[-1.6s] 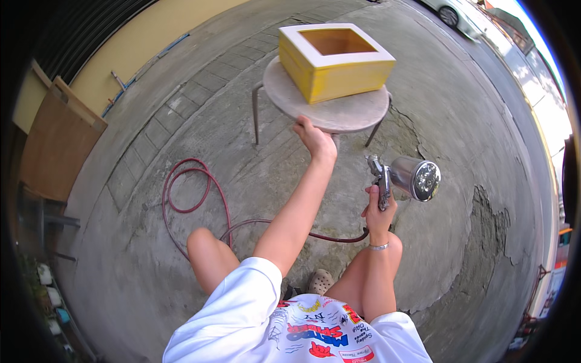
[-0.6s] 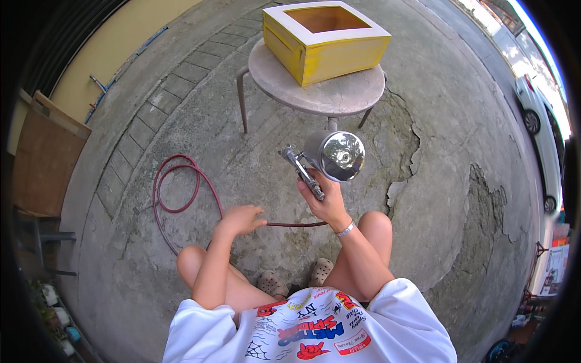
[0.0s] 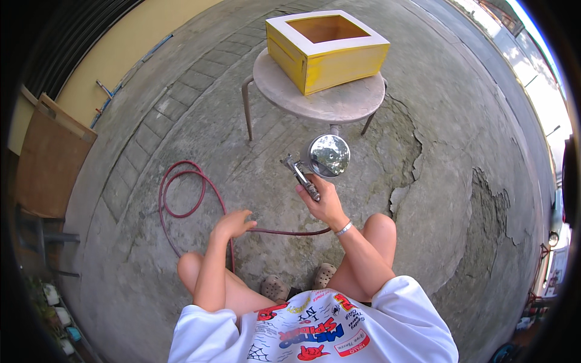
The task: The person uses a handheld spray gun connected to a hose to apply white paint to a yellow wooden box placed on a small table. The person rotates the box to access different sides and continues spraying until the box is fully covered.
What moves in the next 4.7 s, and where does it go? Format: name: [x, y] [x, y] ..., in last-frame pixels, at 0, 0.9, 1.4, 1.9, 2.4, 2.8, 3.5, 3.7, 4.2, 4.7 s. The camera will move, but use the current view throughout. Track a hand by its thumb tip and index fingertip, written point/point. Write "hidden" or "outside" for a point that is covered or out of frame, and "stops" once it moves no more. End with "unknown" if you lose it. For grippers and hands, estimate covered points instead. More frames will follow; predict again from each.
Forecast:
metal spray gun with paint cup: [316, 165] [316, 169] [311, 170] [308, 170] [308, 172] [308, 172] [305, 172] [306, 171] [298, 173] [290, 187]
right hand: [297, 188]/[303, 178] [297, 193]/[305, 187] [295, 193]/[301, 180] [293, 193]/[301, 185] [293, 196]/[300, 187] [293, 196]/[300, 187] [291, 197]/[300, 190] [291, 196]/[301, 188] [287, 200]/[295, 190] [278, 214]/[281, 200]

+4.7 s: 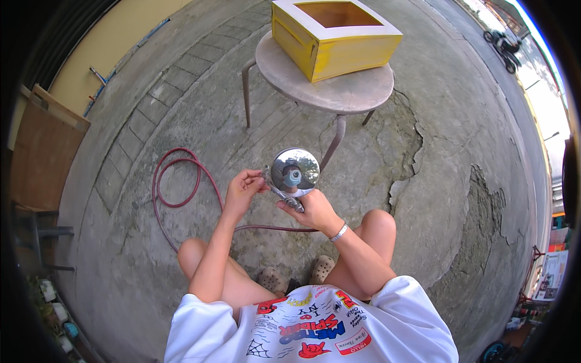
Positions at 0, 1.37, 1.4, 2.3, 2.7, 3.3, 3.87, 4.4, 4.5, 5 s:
metal spray gun with paint cup: [291, 179] [297, 171] [297, 171] [307, 166] [283, 163] [279, 162] [285, 163] [297, 164] stops
left hand: [261, 179]/[262, 172] [270, 191]/[268, 193] [271, 191]/[268, 193] [267, 178]/[271, 179] [259, 181]/[259, 182] [253, 178]/[252, 182] [250, 176]/[249, 187] [261, 178]/[256, 188] [261, 178]/[257, 188] [256, 180]/[254, 191]
right hand: [279, 207]/[282, 192] [285, 199]/[297, 209] [285, 198]/[298, 209] [291, 194]/[296, 198] [278, 198]/[288, 202] [277, 198]/[288, 202] [281, 195]/[292, 197] [287, 196]/[299, 201] stops

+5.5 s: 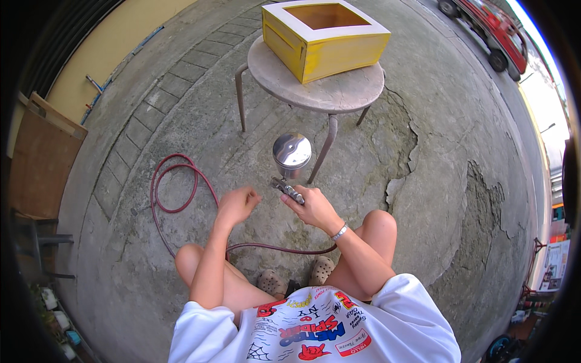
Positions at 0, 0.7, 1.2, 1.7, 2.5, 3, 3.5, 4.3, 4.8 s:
left hand: [259, 197]/[252, 196] [259, 217]/[251, 206] stops

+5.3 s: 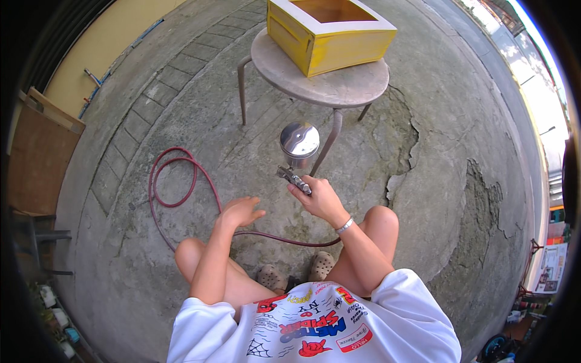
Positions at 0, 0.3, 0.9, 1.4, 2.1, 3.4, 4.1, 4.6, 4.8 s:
metal spray gun with paint cup: [298, 156] [300, 155] [305, 155] [303, 154] [308, 154] [453, 82] [371, 93] [407, 71] [422, 69]
red air hose: [259, 233] [259, 233] [259, 233] [259, 233] [259, 233] [285, 198] [244, 231] [265, 214] [276, 212]
left hand: [264, 212]/[256, 200] [264, 212]/[257, 201] [264, 212]/[256, 200] [263, 212]/[255, 201] [285, 230]/[280, 210] [253, 198]/[217, 212] [159, 229]/[147, 252] [199, 226]/[182, 251] [229, 223]/[204, 249]
right hand: [291, 186]/[303, 190] [291, 186]/[303, 190] [293, 185]/[305, 189] [293, 184]/[306, 188] [296, 187]/[308, 190] [432, 91]/[427, 105] [343, 132]/[346, 138] [384, 90]/[384, 104] [400, 82]/[399, 98]

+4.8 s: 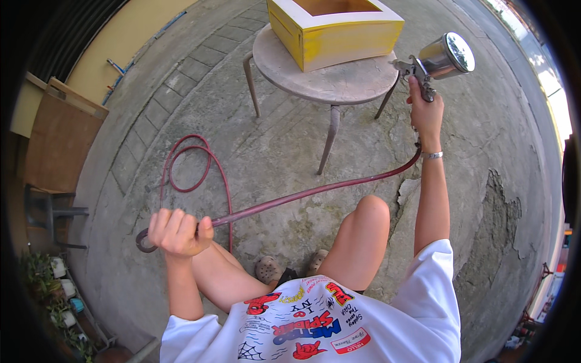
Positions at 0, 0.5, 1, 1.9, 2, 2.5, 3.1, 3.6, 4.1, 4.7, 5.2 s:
metal spray gun with paint cup: [434, 65] [444, 75] [364, 89] [471, 70] [468, 72] [395, 70] [412, 63] [470, 65] [419, 63] [399, 56] [461, 55]
red air hose: [263, 206] [260, 207] [232, 220] [284, 214] [278, 212] [240, 214] [248, 208] [286, 215] [254, 213] [242, 214] [290, 214]
left hand: [208, 212]/[188, 233] [199, 211]/[182, 232] [153, 220]/[147, 241] [227, 227]/[208, 242] [218, 225]/[201, 241] [158, 227]/[153, 246] [176, 230]/[165, 248] [233, 233]/[213, 243] [181, 232]/[170, 247] [171, 235]/[162, 250] [231, 235]/[213, 245]
right hand: [409, 78]/[410, 97] [419, 83]/[413, 102] [335, 121]/[338, 130] [443, 68]/[436, 85] [440, 70]/[433, 85] [362, 95]/[363, 109] [378, 81]/[380, 97] [441, 66]/[435, 83] [387, 82]/[385, 98] [365, 82]/[368, 97] [438, 58]/[432, 77]

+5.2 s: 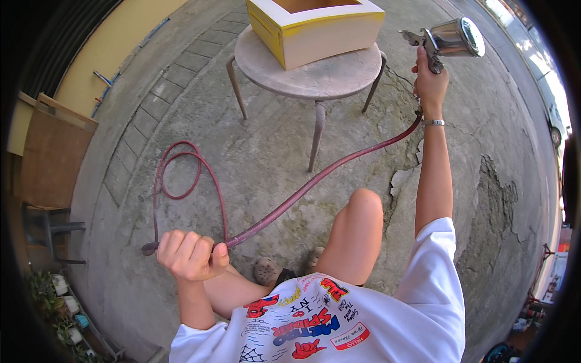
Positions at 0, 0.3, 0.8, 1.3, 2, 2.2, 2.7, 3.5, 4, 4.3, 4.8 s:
metal spray gun with paint cup: [444, 42] [445, 45] [352, 52] [422, 36] [434, 36] [395, 36] [341, 36] [450, 28] [401, 38] [345, 57] [438, 41]
red air hose: [277, 213] [264, 211] [230, 217] [248, 209] [256, 209] [232, 216] [218, 217] [264, 208] [235, 211] [224, 220] [261, 206]
left hand: [222, 238]/[206, 249] [200, 233]/[189, 246] [150, 240]/[150, 255] [181, 240]/[172, 253] [185, 237]/[177, 249] [154, 245]/[154, 258] [138, 247]/[141, 261] [201, 241]/[189, 249] [155, 242]/[155, 256] [137, 241]/[141, 257] [199, 237]/[187, 248]
right hand: [420, 47]/[415, 66] [417, 52]/[411, 70] [315, 97]/[321, 102] [392, 51]/[390, 71] [407, 45]/[401, 64] [358, 60]/[359, 76] [304, 71]/[314, 82] [422, 32]/[417, 52] [367, 60]/[365, 78] [310, 100]/[317, 105] [411, 49]/[406, 70]

